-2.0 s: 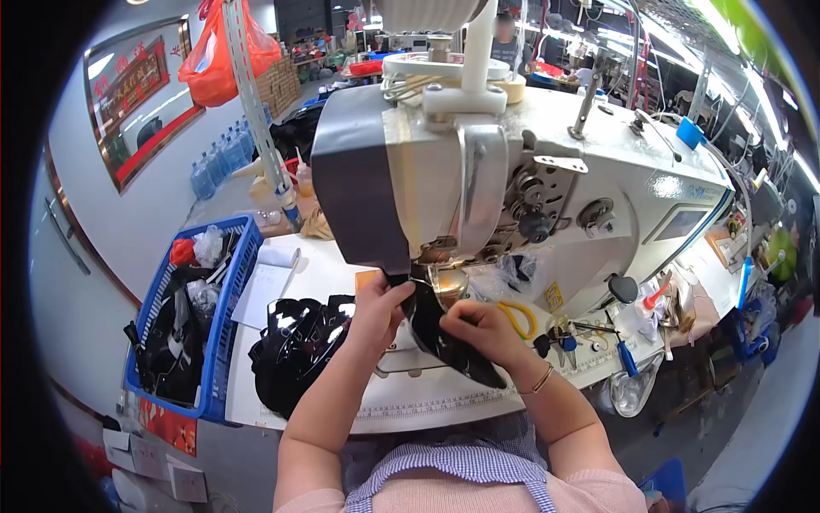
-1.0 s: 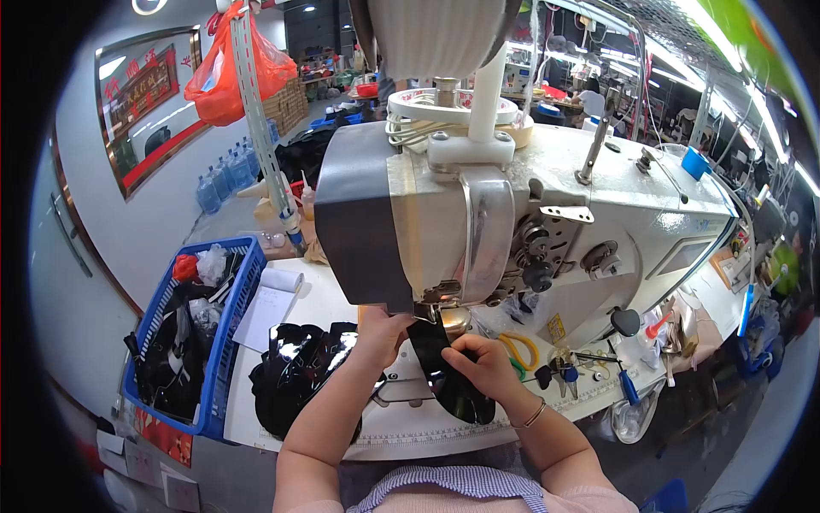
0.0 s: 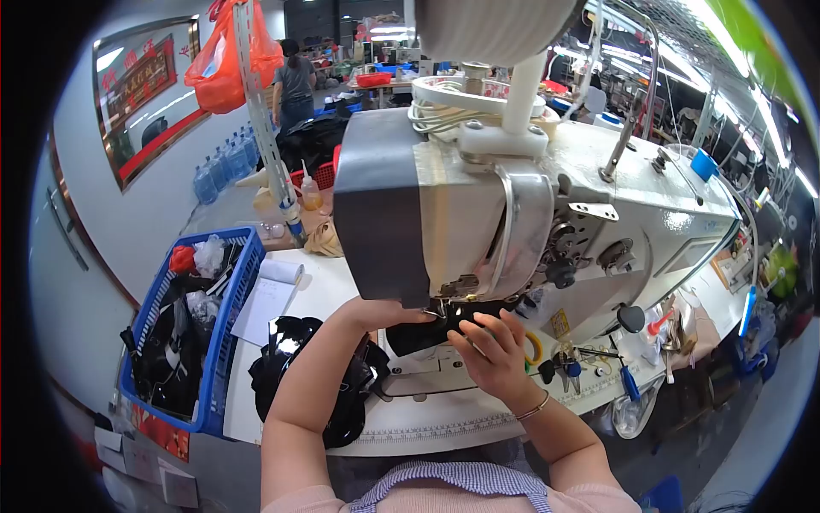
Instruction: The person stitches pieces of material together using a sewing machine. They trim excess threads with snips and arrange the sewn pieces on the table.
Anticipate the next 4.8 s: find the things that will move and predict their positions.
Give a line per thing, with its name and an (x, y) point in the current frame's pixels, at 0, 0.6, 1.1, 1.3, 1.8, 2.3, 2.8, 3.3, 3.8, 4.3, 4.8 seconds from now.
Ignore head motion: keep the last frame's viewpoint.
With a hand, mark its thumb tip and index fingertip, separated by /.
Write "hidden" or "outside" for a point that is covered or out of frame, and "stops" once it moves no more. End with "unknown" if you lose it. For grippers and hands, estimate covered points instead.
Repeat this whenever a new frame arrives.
glossy black leather piece: (442, 327) (428, 334) (441, 335) (444, 333) (437, 327) (396, 358) (456, 366) (449, 357) (425, 337) (399, 316) (373, 293)
small black patch: hidden hidden hidden hidden hidden hidden hidden (550, 371) (508, 357) (500, 357) (518, 382)
left hand: (429, 314)/(430, 297) (419, 303)/(426, 300) (422, 309)/(427, 316) (425, 312)/(427, 324) (413, 291)/(413, 292) (427, 311)/(424, 300) (439, 340)/(444, 346) (451, 359)/(444, 345) (341, 199)/(346, 187) (389, 324)/(372, 303) (517, 367)/(521, 365)
right hand: (464, 346)/(457, 337) (466, 338)/(459, 320) (468, 347)/(461, 336) (476, 339)/(469, 329) (484, 323)/(473, 318) (484, 322)/(467, 316) (503, 322)/(491, 310) (558, 356)/(558, 353) (511, 366)/(516, 356) (509, 362)/(504, 353) (524, 380)/(525, 367)

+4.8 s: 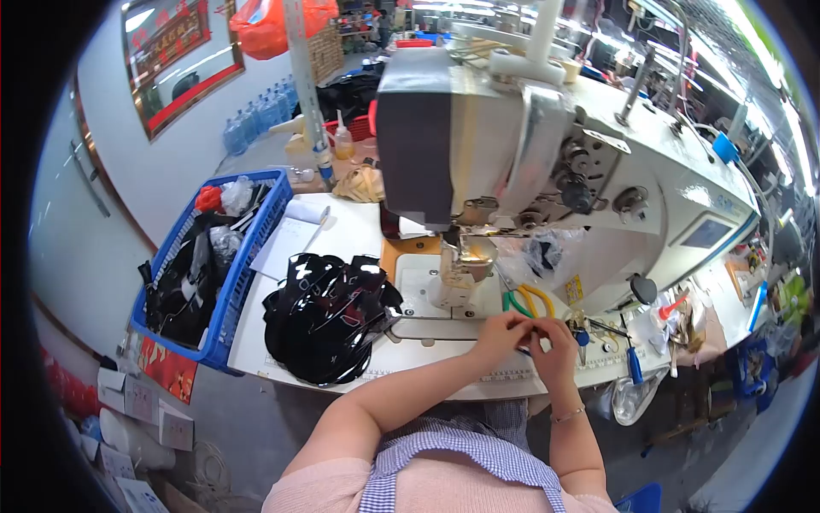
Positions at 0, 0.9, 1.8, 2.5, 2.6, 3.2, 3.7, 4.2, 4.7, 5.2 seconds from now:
glossy black leather piece: hidden (358, 306) (388, 318) (422, 329) (425, 339) (428, 322) (469, 308) (465, 310) (493, 290) (466, 263)
small black patch: (527, 339) hidden (454, 328) (431, 336) (431, 337) hidden hidden hidden hidden hidden
left hand: (527, 324)/(531, 324) (359, 282)/(360, 276) (369, 304)/(375, 288) (416, 332)/(413, 325) (420, 335)/(416, 328) (422, 300)/(427, 287) (446, 248)/(445, 241) (445, 246)/(446, 234) (446, 246)/(445, 230) (450, 255)/(450, 248)
right hand: (533, 337)/(535, 323) (535, 341)/(540, 327) (462, 329)/(460, 320) (436, 341)/(437, 332) (437, 343)/(436, 337) (449, 336)/(450, 327) (473, 292)/(478, 294) (470, 290)/(474, 292) (497, 266)/(503, 262) (489, 287)/(481, 276)

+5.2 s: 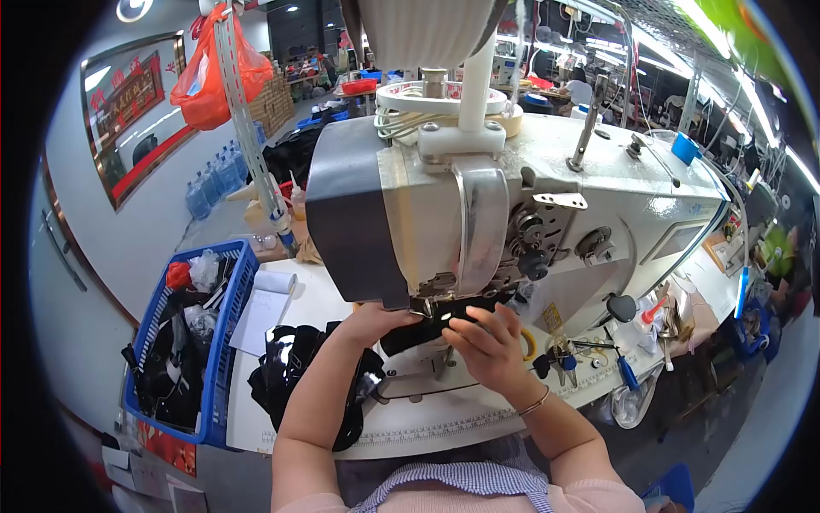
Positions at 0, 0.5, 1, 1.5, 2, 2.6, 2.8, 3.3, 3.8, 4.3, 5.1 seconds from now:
glossy black leather piece: (436, 323) (425, 335) (436, 326) (384, 362) (421, 367) (433, 357) (431, 354) (293, 279) (332, 287) (370, 293) (370, 293)
glossy black leather piece: hidden hidden hidden hidden hidden hidden hidden hidden hidden (299, 383) (367, 383)
left hand: (419, 318)/(418, 309) (407, 302)/(414, 314) (391, 305)/(393, 308) (417, 316)/(416, 294) (416, 322)/(425, 322) (436, 346)/(433, 340) (435, 367)/(435, 353) (294, 238)/(309, 225) (343, 279)/(331, 263) (291, 369)/(270, 360) (357, 378)/(362, 361)
right hand: (462, 343)/(453, 335) (453, 350)/(440, 341) (475, 324)/(459, 317) (476, 320)/(456, 310) (485, 320)/(471, 304) (599, 319)/(622, 304) (586, 340)/(597, 330) (525, 366)/(522, 360) (505, 359)/(498, 355) (499, 357)/(497, 355) (480, 372)/(480, 366)

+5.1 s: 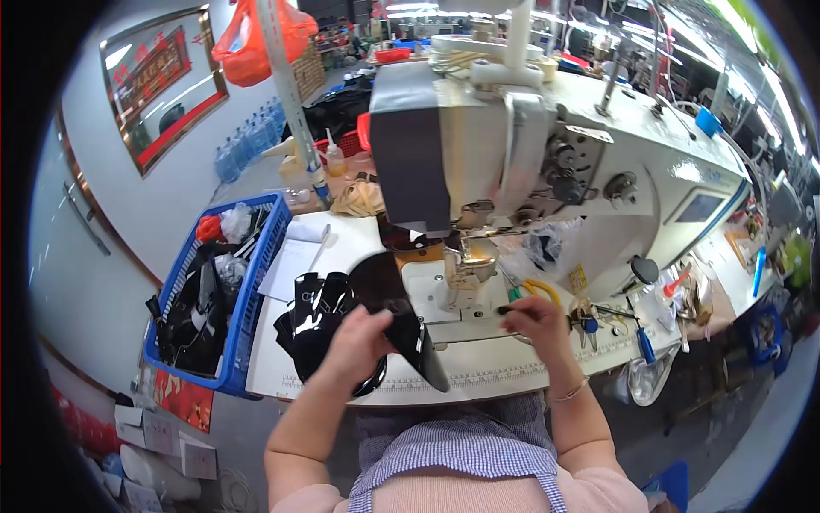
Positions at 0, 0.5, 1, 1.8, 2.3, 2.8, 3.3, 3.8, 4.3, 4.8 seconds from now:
glossy black leather piece: (398, 318) (436, 345) (438, 343) (470, 304) (471, 306) (470, 306) (473, 262) (460, 274) (465, 275) (470, 269)
small black patch: (504, 309) (436, 339) (438, 342) hidden hidden hidden hidden hidden hidden hidden
left hand: (389, 312)/(395, 296) (428, 343)/(432, 333) (431, 345)/(432, 334) (449, 258)/(450, 253) (449, 255)/(450, 246) (443, 245)/(439, 232) (452, 259)/(454, 249) (448, 255)/(457, 258) (446, 252)/(449, 262) (446, 255)/(447, 270)
right hand: (507, 318)/(508, 313) (444, 347)/(454, 338) (445, 348)/(460, 333) (478, 295)/(478, 296) (475, 293)/(476, 295) (474, 287)/(475, 287) (489, 293)/(484, 278) (486, 278)/(486, 253) (493, 282)/(485, 274) (504, 273)/(494, 265)

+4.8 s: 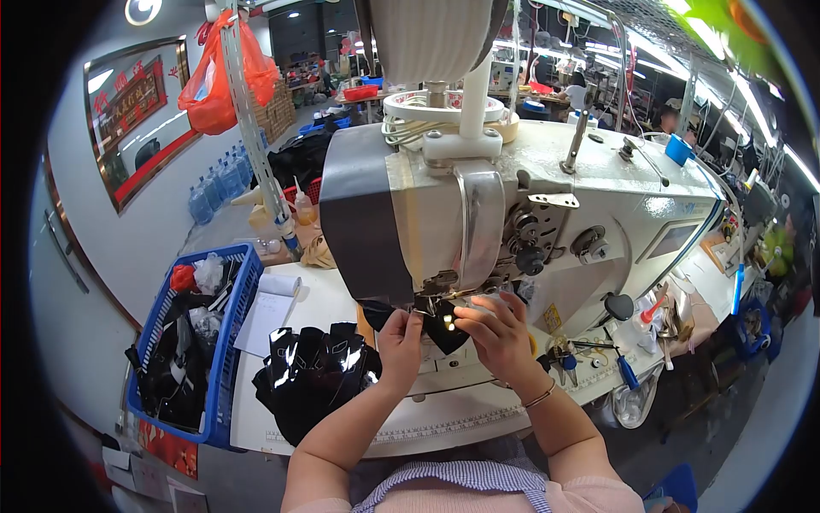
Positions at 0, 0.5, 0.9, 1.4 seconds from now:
glossy black leather piece: (439, 327) (439, 323) (397, 362) (415, 371)
left hand: (415, 313)/(418, 328) (411, 297)/(411, 288) (422, 318)/(424, 311) (416, 315)/(421, 310)
right hand: (474, 329)/(463, 323) (474, 322)/(465, 318) (469, 324)/(454, 316) (470, 315)/(452, 306)

